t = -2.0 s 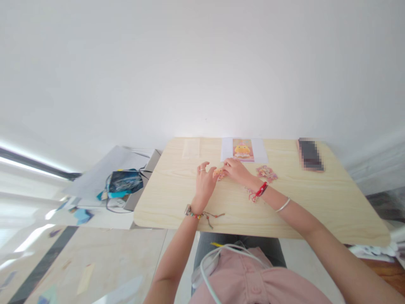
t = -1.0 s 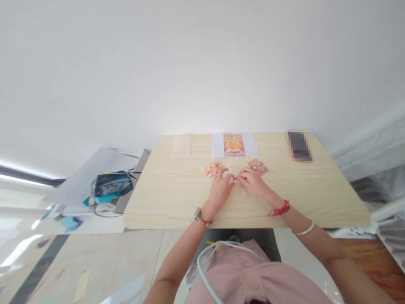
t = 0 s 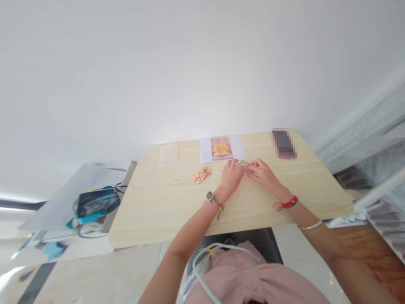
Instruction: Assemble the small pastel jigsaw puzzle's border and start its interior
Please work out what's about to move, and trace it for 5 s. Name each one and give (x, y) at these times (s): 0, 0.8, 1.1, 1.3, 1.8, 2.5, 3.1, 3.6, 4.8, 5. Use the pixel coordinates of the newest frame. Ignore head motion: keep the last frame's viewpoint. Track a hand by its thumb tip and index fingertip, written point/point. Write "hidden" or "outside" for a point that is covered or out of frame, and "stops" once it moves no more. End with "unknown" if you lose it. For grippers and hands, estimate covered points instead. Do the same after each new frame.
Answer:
pink puzzle piece: hidden (230, 186) (230, 187) (231, 187) (237, 181) (246, 173) hidden hidden hidden hidden
left hand: (243, 174)/(242, 169) (227, 189)/(230, 186) (227, 186)/(227, 188) (229, 189)/(228, 188) (235, 184)/(234, 182) (234, 180)/(236, 174) (236, 194)/(239, 188) (235, 186)/(236, 182) (243, 177)/(245, 174) (249, 171)/(252, 168)
right hand: (247, 174)/(246, 172) (234, 188)/(235, 188) (232, 189)/(235, 190) (232, 189)/(232, 187) (238, 183)/(238, 182) (248, 177)/(246, 175) (244, 190)/(243, 192) (246, 185)/(240, 178) (250, 178)/(247, 175) (255, 175)/(253, 171)

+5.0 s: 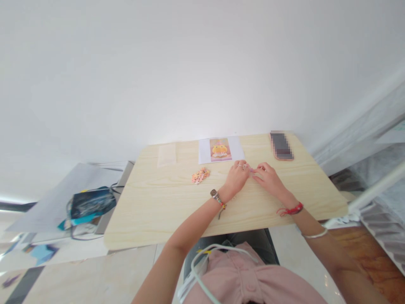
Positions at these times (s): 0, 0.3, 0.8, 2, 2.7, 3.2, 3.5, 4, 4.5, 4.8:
pile of pink and purple puzzle pieces: (248, 170) (245, 170) (244, 170) (244, 170) (244, 170) (244, 170) (242, 169) (228, 173) (230, 173) (232, 175)
orange puzzle piece: hidden hidden hidden (226, 192) (214, 187) hidden hidden hidden hidden hidden
left hand: (247, 173)/(250, 169) (238, 178)/(240, 173) (230, 203)/(229, 199) (223, 193)/(223, 193) (210, 189)/(212, 190) (204, 189)/(205, 184) (213, 185)/(214, 179) (226, 181)/(229, 173) (221, 183)/(227, 173) (223, 180)/(233, 171)
right hand: (253, 176)/(251, 172) (254, 177)/(252, 174) (236, 199)/(235, 198) (230, 191)/(230, 194) (216, 188)/(218, 187) (214, 180)/(213, 177) (245, 170)/(244, 165) (230, 178)/(225, 170) (232, 185)/(227, 183) (234, 179)/(229, 174)

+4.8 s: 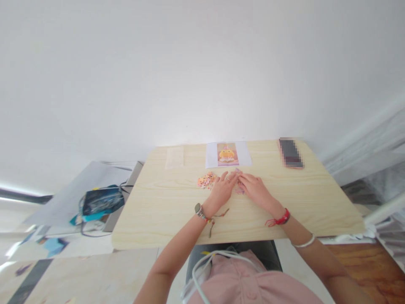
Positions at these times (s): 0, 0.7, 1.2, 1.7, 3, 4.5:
left hand: (229, 186)/(240, 177) (227, 190)/(234, 180) (231, 193)/(234, 181) (233, 198)/(234, 185) (232, 186)/(233, 177) (224, 201)/(225, 198)
right hand: (241, 185)/(236, 180) (239, 189)/(235, 182) (244, 196)/(239, 188) (242, 195)/(239, 184) (240, 179)/(235, 173) (254, 193)/(250, 192)

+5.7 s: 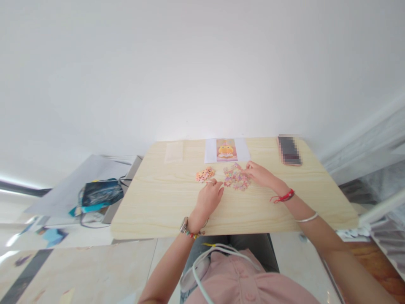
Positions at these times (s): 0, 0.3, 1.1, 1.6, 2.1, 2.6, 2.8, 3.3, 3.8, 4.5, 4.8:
mauve puzzle edge piece: hidden (244, 167) (227, 200) stops
mauve puzzle edge piece: hidden hidden hidden hidden (252, 182) (252, 180) (254, 181) (254, 181) (249, 189) (233, 198) (232, 199)
left hand: (221, 188)/(223, 185) (222, 189)/(223, 185) (222, 203)/(226, 197) (223, 202)/(226, 199) (225, 200)/(223, 199) (225, 200)/(224, 199) (226, 199)/(224, 199) (225, 199)/(224, 198) (225, 199)/(224, 200) stops
right hand: (248, 175)/(242, 177) (246, 174)/(246, 176) (229, 203)/(231, 202) (229, 205)/(229, 203) (255, 185)/(251, 185) (255, 182)/(253, 184) (255, 183)/(256, 186) (255, 182)/(255, 183) (249, 192)/(249, 191) (235, 200)/(235, 200) (234, 200)/(235, 201)

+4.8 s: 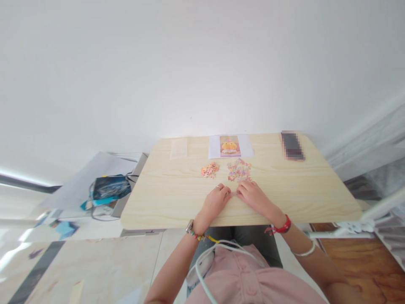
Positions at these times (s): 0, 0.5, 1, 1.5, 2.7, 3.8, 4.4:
left hand: (229, 195)/(230, 195) (229, 195)/(230, 194) (230, 200)/(235, 197) (227, 201)/(233, 197) (216, 191)/(220, 188) (223, 185)/(225, 184) (225, 186)/(228, 184)
right hand: (238, 194)/(239, 195) (237, 195)/(238, 196) (238, 195)/(237, 197) (255, 174)/(252, 176) (251, 169)/(249, 170) (241, 175)/(240, 175) (250, 168)/(250, 172)

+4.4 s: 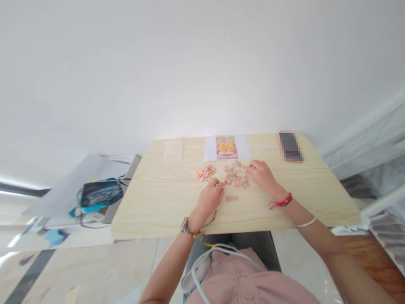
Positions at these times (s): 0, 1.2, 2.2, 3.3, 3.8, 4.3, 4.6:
mauve puzzle edge piece: hidden (242, 177) (240, 197) stops
left hand: (222, 190)/(226, 187) (229, 200)/(230, 200) (228, 201)/(229, 200) (224, 196)/(225, 193) (223, 197)/(225, 195) (221, 196)/(223, 194) (219, 195)/(221, 191)
right hand: (248, 170)/(248, 174) (243, 178)/(243, 179) (242, 198)/(244, 201) (242, 172)/(239, 172) (242, 171)/(242, 172) (245, 170)/(245, 171) (254, 171)/(254, 172)

